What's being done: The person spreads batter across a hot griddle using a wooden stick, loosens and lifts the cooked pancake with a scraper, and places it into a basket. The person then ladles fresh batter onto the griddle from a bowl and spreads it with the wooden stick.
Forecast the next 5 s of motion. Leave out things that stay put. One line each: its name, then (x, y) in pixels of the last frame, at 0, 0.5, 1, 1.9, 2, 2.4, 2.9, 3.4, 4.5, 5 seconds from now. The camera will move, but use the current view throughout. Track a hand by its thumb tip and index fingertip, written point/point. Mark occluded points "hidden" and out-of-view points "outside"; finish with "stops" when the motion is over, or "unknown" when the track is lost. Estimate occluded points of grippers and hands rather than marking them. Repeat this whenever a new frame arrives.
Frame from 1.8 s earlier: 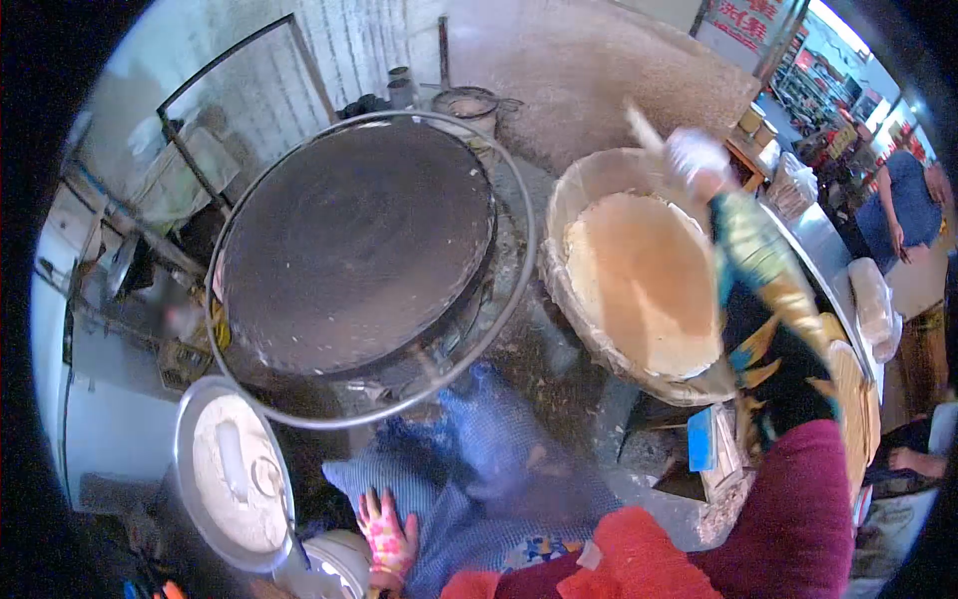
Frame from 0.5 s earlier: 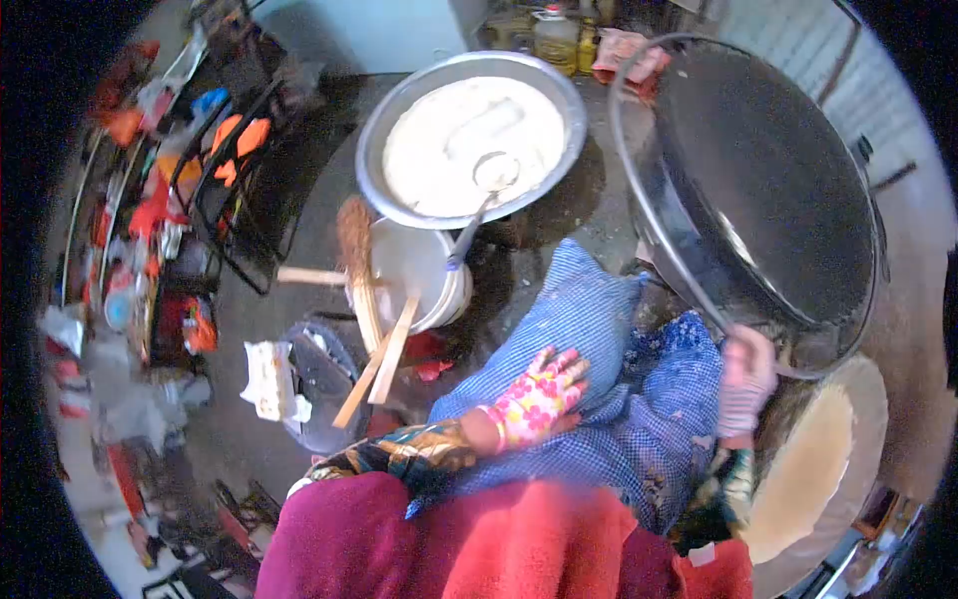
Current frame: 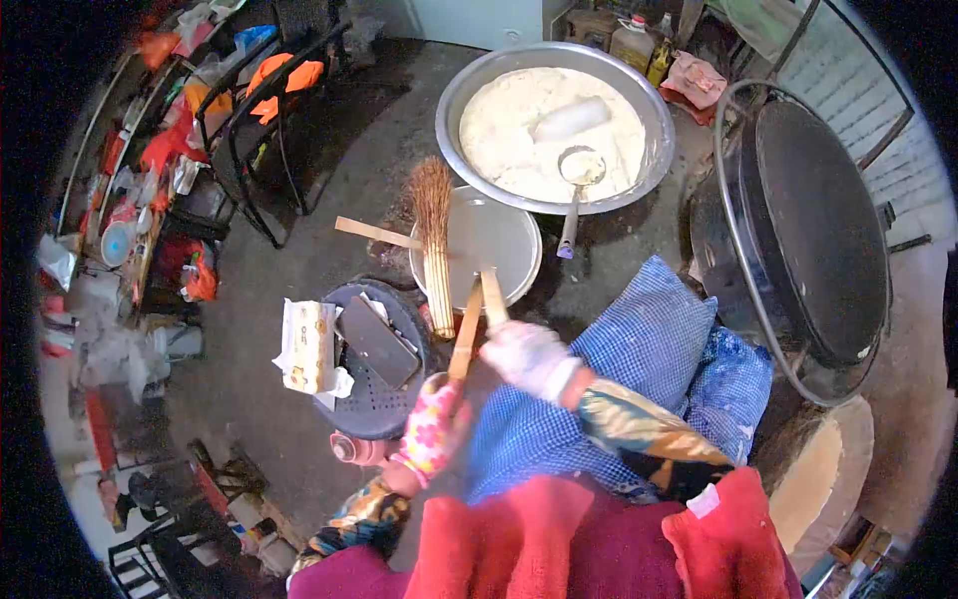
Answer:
long wooden spreading stick: (493, 299) (537, 294) (797, 280) (828, 431) (827, 434) (839, 395) (845, 304) (820, 245) (860, 351) (827, 318)
metal ladle with blue handle: (575, 201) (575, 201) (576, 201) (571, 178) (566, 195) (621, 207) (540, 176) (608, 166) (805, 287) (748, 262)
flat orange-brown wooden paddle: (465, 335) (517, 311) (524, 340) stops
left hand: (469, 407)/(461, 383) (559, 388)/(554, 362) (577, 211)/(581, 221) (555, 199)/(564, 184) (565, 216)/(563, 210) (624, 217)/(617, 229) (542, 192)/(547, 197) (624, 196)/(632, 190) (773, 288)/(796, 287) (693, 233)/(685, 223)
right hand: (501, 354)/(500, 353) (587, 349)/(592, 334) (764, 410)/(757, 408) (776, 465)/(766, 468) (779, 464)/(767, 468) (784, 457)/(779, 458) (789, 368)/(784, 364) (778, 324)/(780, 330) (824, 379)/(827, 379) (798, 381)/(791, 387)

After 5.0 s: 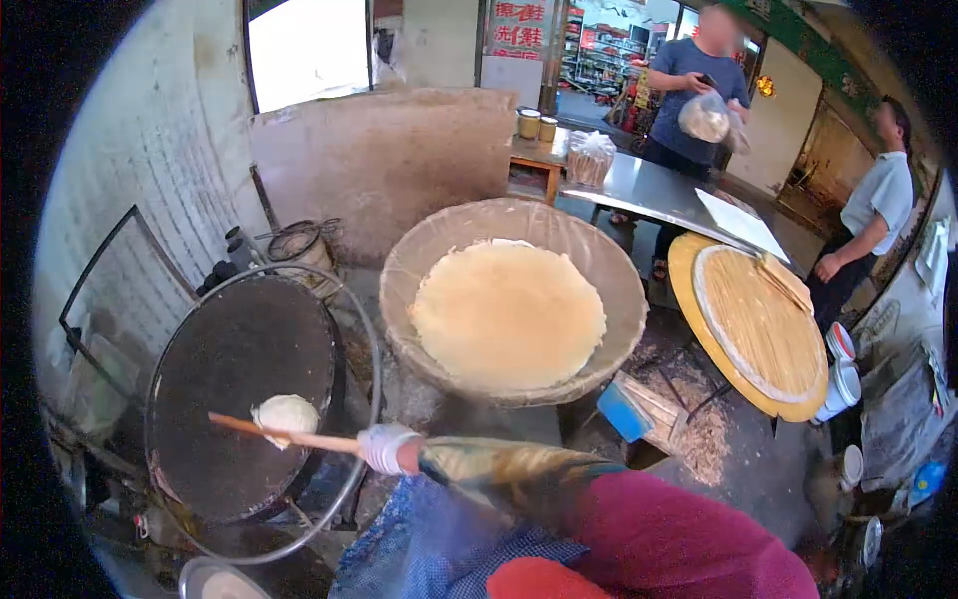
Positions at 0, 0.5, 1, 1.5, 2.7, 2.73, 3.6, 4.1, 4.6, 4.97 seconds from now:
long wooden spreading stick: (292, 436) (279, 444) (267, 452) (278, 418) (277, 457) (279, 455) (290, 402) (288, 399) (296, 400) (293, 391)
metal ladle with blue handle: (283, 559) outside outside stops

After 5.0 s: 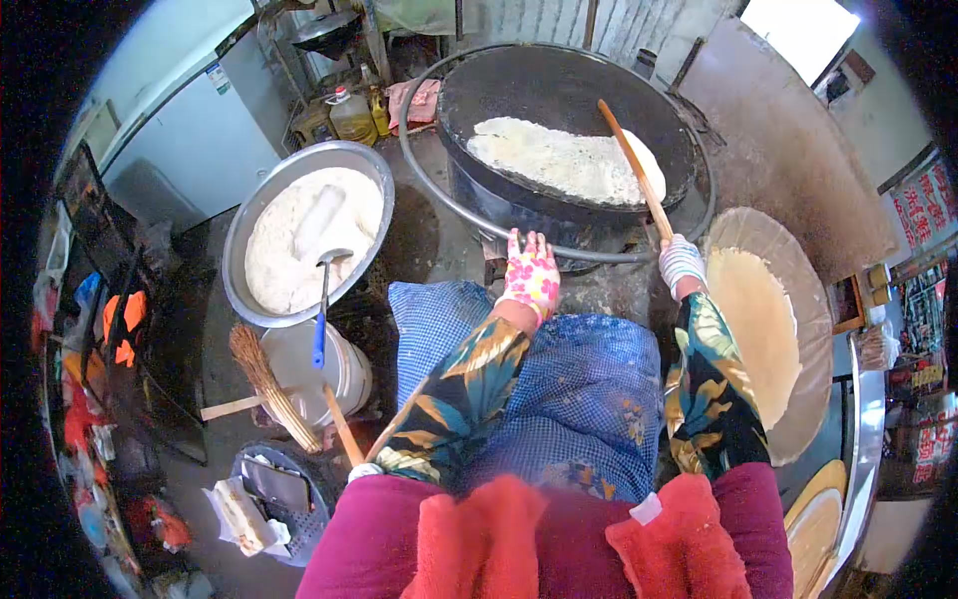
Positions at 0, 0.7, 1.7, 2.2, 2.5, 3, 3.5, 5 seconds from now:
long wooden spreading stick: (638, 171) (604, 161) (638, 174) (613, 167) (602, 177) (652, 175) (638, 178) (615, 165)
round rotating griddle with ring rail: (566, 127) (561, 122) (570, 123) (571, 119) (582, 119) (597, 127) (583, 121) (564, 125)
left hand: (555, 281)/(544, 245) (503, 251)/(488, 225) (496, 249)/(480, 218) (561, 280)/(555, 247) (539, 273)/(536, 243) (502, 250)/(487, 222) (543, 270)/(535, 230) (543, 269)/(538, 239)
right hand: (665, 237)/(672, 248) (660, 241)/(669, 248) (667, 248)/(674, 255) (664, 252)/(671, 259) (656, 254)/(658, 265) (668, 242)/(666, 252) (666, 252)/(672, 258) (659, 252)/(667, 260)

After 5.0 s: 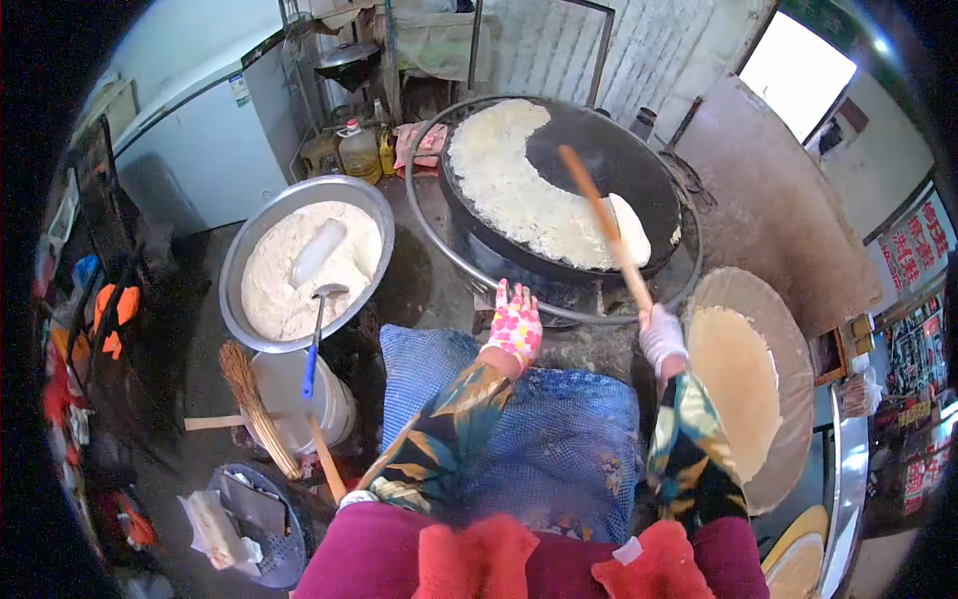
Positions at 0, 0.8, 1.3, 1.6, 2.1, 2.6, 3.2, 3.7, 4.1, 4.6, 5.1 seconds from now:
long wooden spreading stick: (608, 228) (639, 235) (585, 242) (617, 224) (623, 236) (616, 219) (598, 231) (618, 213) (603, 206) (623, 217) (607, 220)
round rotating griddle with ring rail: (563, 187) (532, 192) (577, 176) (592, 184) (584, 181) (588, 178) (585, 176) (571, 163) (553, 158) (561, 165) (585, 171)
left hand: (532, 325)/(529, 296) (482, 293)/(474, 277) (540, 330)/(539, 309) (519, 321)/(512, 292) (488, 303)/(481, 271) (470, 287)/(465, 257) (484, 297)/(480, 263) (466, 279)/(458, 246) (492, 295)/(489, 259) (476, 286)/(470, 253) (498, 291)/(491, 262)
right hand: (644, 313)/(651, 320) (665, 307)/(668, 316) (633, 320)/(635, 329) (640, 302)/(641, 310) (643, 308)/(647, 317) (642, 300)/(642, 312) (630, 303)/(631, 305) (629, 287)/(633, 297) (634, 281)/(640, 292) (644, 288)/(650, 298) (645, 295)/(648, 303)

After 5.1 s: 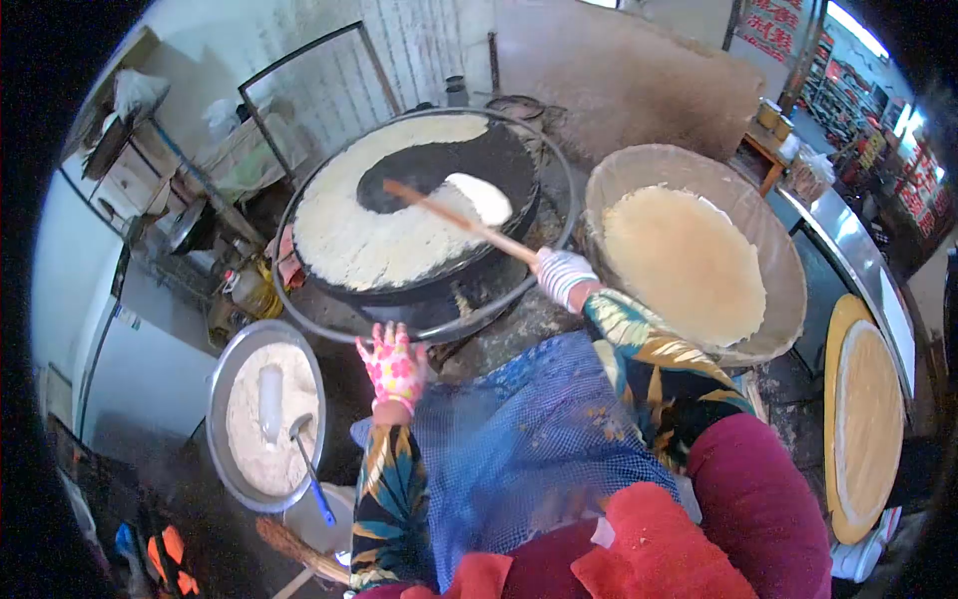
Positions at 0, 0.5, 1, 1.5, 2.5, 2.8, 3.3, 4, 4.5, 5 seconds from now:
long wooden spreading stick: (464, 223) (508, 208) (444, 262) (465, 219) (503, 216) (511, 216) (513, 228) (508, 267) (507, 240) (507, 240)
round rotating griddle with ring rail: (415, 199) (434, 203) (395, 215) (384, 220) (433, 208) (448, 203) (448, 203) (456, 210) stops
left hand: (418, 351)/(398, 331) (413, 360)/(392, 340) (448, 355)/(425, 328) (419, 359)/(402, 335) (456, 350)/(433, 335) (500, 355)/(474, 328) (454, 363)/(427, 340) (471, 358)/(453, 336) (510, 357)/(489, 333) (491, 366)/(469, 343)
right hand: (541, 260)/(551, 262) (552, 262)/(556, 264) (531, 289)/(542, 288) (532, 264)/(546, 263) (579, 262)/(588, 264) (577, 264)/(586, 266) (579, 270)/(588, 272) (597, 302)/(606, 300) (586, 271)/(595, 267) (581, 277)/(591, 271)

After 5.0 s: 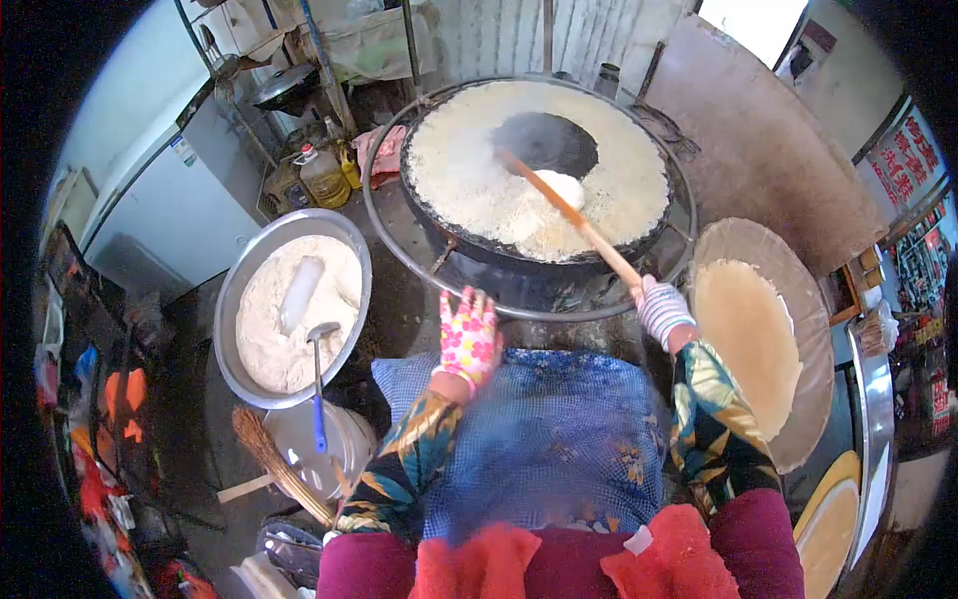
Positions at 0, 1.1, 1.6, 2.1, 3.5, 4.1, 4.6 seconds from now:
long wooden spreading stick: (575, 219) (574, 245) (594, 252) (593, 231) (546, 193) (567, 183) (592, 192)
round rotating griddle with ring rail: (537, 165) (567, 187) (568, 206) (571, 195) (485, 147) (491, 147) (502, 143)
left hand: (498, 334)/(487, 299) (544, 358)/(533, 326) (480, 363)/(471, 332) (486, 361)/(479, 325) (482, 334)/(467, 289) (396, 281)/(386, 257) (484, 315)/(473, 282)
right hand: (633, 290)/(645, 291) (643, 300)/(652, 301) (627, 324)/(626, 327) (612, 299)/(616, 300) (613, 266)/(627, 267) (628, 260)/(640, 262) (638, 264)/(649, 269)

